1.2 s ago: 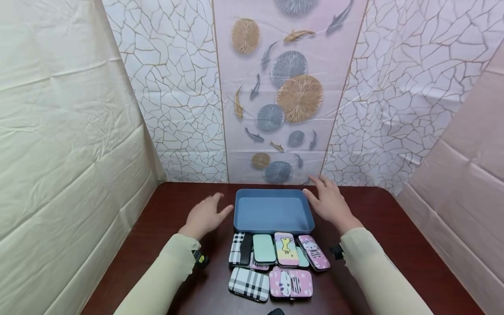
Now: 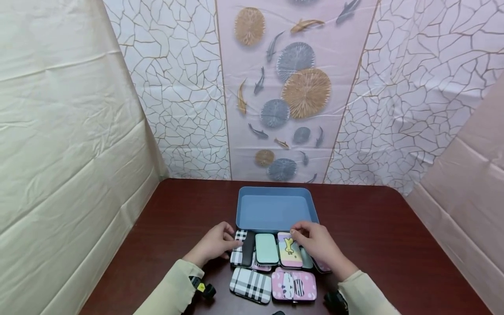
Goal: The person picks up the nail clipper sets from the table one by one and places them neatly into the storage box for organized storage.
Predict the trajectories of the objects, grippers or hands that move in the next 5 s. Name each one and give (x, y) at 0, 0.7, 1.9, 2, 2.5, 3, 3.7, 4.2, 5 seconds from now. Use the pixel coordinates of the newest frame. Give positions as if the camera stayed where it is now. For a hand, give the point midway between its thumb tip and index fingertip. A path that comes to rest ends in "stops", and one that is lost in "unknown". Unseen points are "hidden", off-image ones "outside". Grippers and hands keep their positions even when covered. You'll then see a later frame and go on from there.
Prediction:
black and white plaid case with black band: (243, 248) (248, 213) (249, 214) (248, 215) stops
mint green nail clipper case: (266, 249) (266, 249) (266, 249) (266, 249) (266, 249) (266, 249) (266, 248) (258, 256) (269, 211)
left hand: (244, 238) (247, 202) (250, 204) (248, 207) (252, 207) (249, 201) (246, 206) stops
right hand: (295, 230) (293, 227) (317, 209) (316, 208) (316, 209) (319, 205) (272, 252) (262, 251) (280, 209)

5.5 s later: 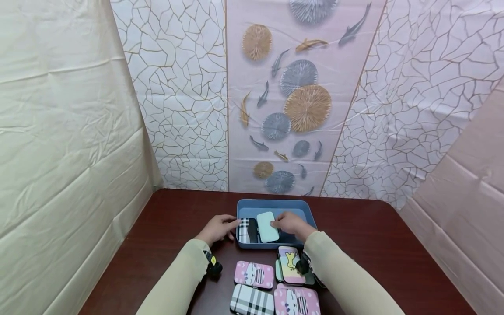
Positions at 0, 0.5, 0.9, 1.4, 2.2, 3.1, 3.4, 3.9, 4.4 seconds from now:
pastel case with yellow giraffe: (291, 263) (291, 263) (291, 263) (291, 263) (291, 263) (289, 265) (287, 265) (289, 231) (290, 222)
right hand: (280, 224) (278, 225) (276, 220) (274, 219) (287, 230) (293, 257) (293, 256) (297, 224) (300, 216)

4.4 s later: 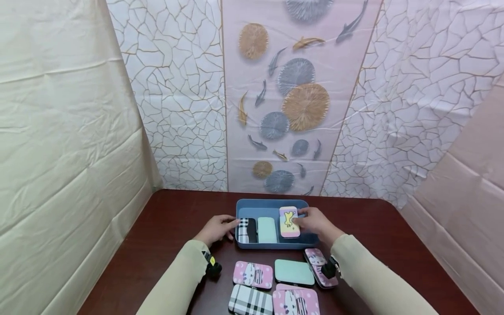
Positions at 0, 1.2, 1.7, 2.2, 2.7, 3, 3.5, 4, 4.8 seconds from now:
pink polka dot cartoon case: (320, 267) (320, 267) (320, 267) (320, 267) (322, 267) (321, 270) (322, 268) (319, 244) (307, 227)
right hand: (299, 215) (295, 229) (297, 231) (312, 230) (323, 250) (320, 256) (321, 255) (321, 230) (311, 214)

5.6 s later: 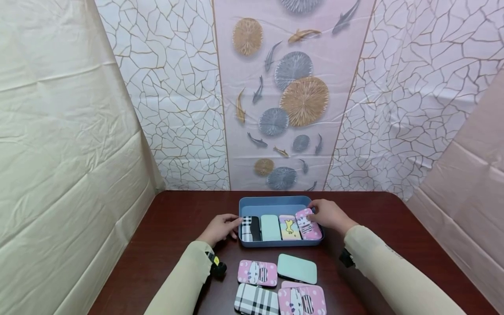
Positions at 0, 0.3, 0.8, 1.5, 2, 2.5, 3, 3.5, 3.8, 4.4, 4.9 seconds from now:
right hand: (312, 213) (312, 212) (313, 212) (310, 220) (310, 227) (309, 228) (304, 227) (296, 251) (298, 265) stops

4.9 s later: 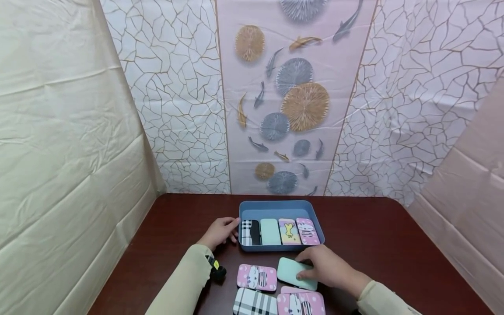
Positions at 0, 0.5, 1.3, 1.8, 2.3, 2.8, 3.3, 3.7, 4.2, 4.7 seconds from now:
mint green nail clipper case: (297, 274) (298, 274) (279, 233) (272, 207) (258, 208) (257, 211) (256, 212) stops
right hand: (299, 270) (299, 263) (282, 221) (279, 201) (267, 199) (264, 203) (264, 207) (264, 211) stops

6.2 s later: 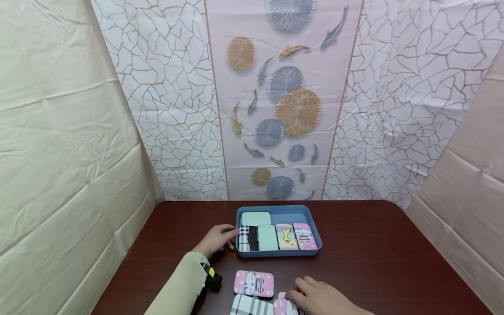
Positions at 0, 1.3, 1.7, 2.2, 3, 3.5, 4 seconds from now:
pink polka dot cartoon case: (291, 307) (298, 238) (293, 210) (290, 214) (289, 216) stops
right hand: (292, 309) (310, 231) (304, 203) (300, 205) (297, 208) (290, 214) (291, 216)

